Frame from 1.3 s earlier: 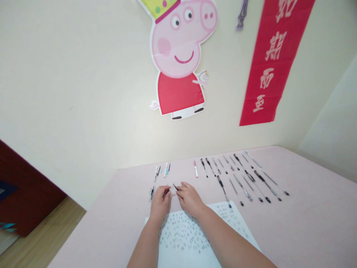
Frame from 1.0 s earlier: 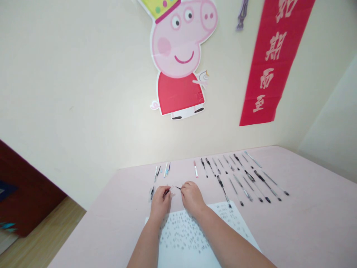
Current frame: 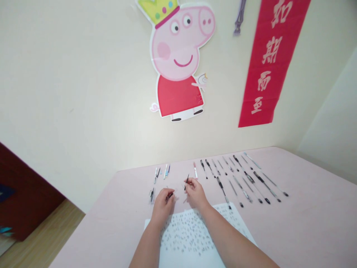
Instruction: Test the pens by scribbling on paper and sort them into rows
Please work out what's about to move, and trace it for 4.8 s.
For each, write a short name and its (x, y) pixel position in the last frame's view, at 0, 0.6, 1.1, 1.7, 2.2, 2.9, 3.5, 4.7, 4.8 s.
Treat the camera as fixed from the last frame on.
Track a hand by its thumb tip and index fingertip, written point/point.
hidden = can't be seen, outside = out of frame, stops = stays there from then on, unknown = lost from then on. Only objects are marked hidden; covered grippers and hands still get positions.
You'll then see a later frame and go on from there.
clear gel pen with black end: (170, 195) (172, 197) (172, 196) (174, 194) (171, 186) (171, 183) (177, 183) (179, 189) (180, 188)
black ink refill: (187, 182) (190, 179) (182, 187) (180, 189) (173, 182) (173, 180) (178, 180) (182, 185) (182, 185)
left hand: (173, 196)/(175, 193) (176, 198)/(178, 194) (175, 197)/(178, 194) (175, 197)/(177, 193) (169, 193)/(169, 189) (168, 189)/(169, 188) (177, 190)/(176, 191) (177, 193)/(177, 192) (177, 193)/(177, 192)
right hand: (185, 184)/(184, 182) (188, 180)/(189, 181) (182, 185)/(181, 188) (181, 186)/(181, 191) (182, 186)/(179, 189) (184, 185)/(180, 187) (182, 188)/(179, 191) (191, 176)/(192, 177) (191, 176)/(192, 176)

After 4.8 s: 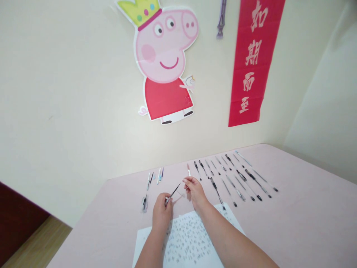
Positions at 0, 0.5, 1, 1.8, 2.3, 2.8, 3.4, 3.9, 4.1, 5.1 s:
right hand: (184, 180)/(185, 180) (181, 182)/(182, 181) (182, 184)/(181, 184) (182, 185)/(181, 181) (184, 179)/(187, 179) (183, 179)/(185, 179) (180, 182)/(181, 182) (180, 183)/(181, 183) (176, 186)/(178, 186) (173, 190)/(177, 191)

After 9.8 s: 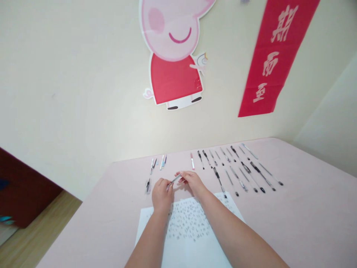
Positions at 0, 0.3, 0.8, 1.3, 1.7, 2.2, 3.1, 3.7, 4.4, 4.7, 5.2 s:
clear gel pen with black end: (175, 180) (176, 180) (171, 178) (175, 180) (177, 181) (206, 190) (206, 231) (203, 234) (205, 232) (197, 225) (197, 228)
left hand: (170, 184)/(172, 187) (172, 184)/(173, 187) (171, 182)/(172, 183) (175, 184)/(175, 185) (176, 185)/(176, 183) (174, 184)/(179, 185) (180, 190)/(182, 189) (188, 199)/(187, 191) (194, 212)/(192, 192) stops
right hand: (180, 172)/(176, 174) (179, 172)/(176, 174) (181, 179)/(174, 173) (180, 184)/(173, 172) (183, 182)/(177, 173) (193, 191)/(190, 202) (198, 243)/(195, 246) (195, 242)/(192, 246) (196, 241)/(192, 244) (196, 244)/(191, 245) (195, 244)/(189, 246)

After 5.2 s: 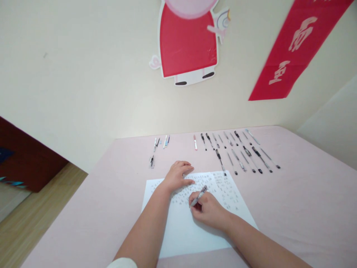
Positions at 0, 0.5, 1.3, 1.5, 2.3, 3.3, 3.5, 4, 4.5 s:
clear gel pen with black end: (199, 197) (200, 196) (200, 196) (201, 196) (202, 195) (211, 193) (210, 192) (202, 184) (199, 176)
left hand: (195, 184)/(194, 169) (195, 184)/(195, 169) (195, 184)/(194, 169) (196, 184)/(195, 169) (195, 184)/(194, 169) (193, 179)/(194, 169) (188, 170)/(190, 166) (182, 165)/(185, 165) (182, 164)/(184, 164)
right hand: (196, 208)/(191, 209) (197, 208)/(192, 208) (197, 208)/(192, 208) (197, 207)/(192, 209) (199, 206)/(194, 208) (198, 192)/(191, 189) (199, 189)/(192, 185) (195, 198)/(194, 173) (191, 185)/(192, 167)

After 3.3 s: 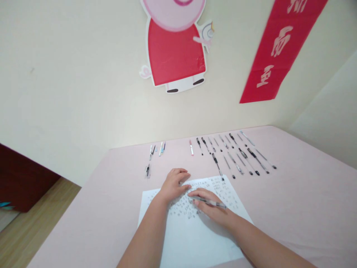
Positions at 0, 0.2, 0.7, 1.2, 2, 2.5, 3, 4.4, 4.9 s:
clear gel pen with black end: (209, 202) (207, 201) (199, 193) (195, 184) (184, 147) (186, 144) (187, 147) stops
left hand: (191, 187)/(191, 176) (185, 178)/(187, 173) (178, 173)/(181, 172) (178, 172)/(181, 172) (179, 172)/(182, 173) (179, 172)/(181, 172) (179, 173)/(181, 173) (168, 157)/(171, 153) (165, 154)/(168, 155)
right hand: (195, 202)/(189, 199) (196, 198)/(189, 194) (193, 208)/(191, 181) (188, 193)/(188, 174) (178, 155)/(180, 150) (182, 153)/(181, 149) (177, 158)/(179, 150) (185, 177)/(185, 181) (185, 177)/(185, 181)

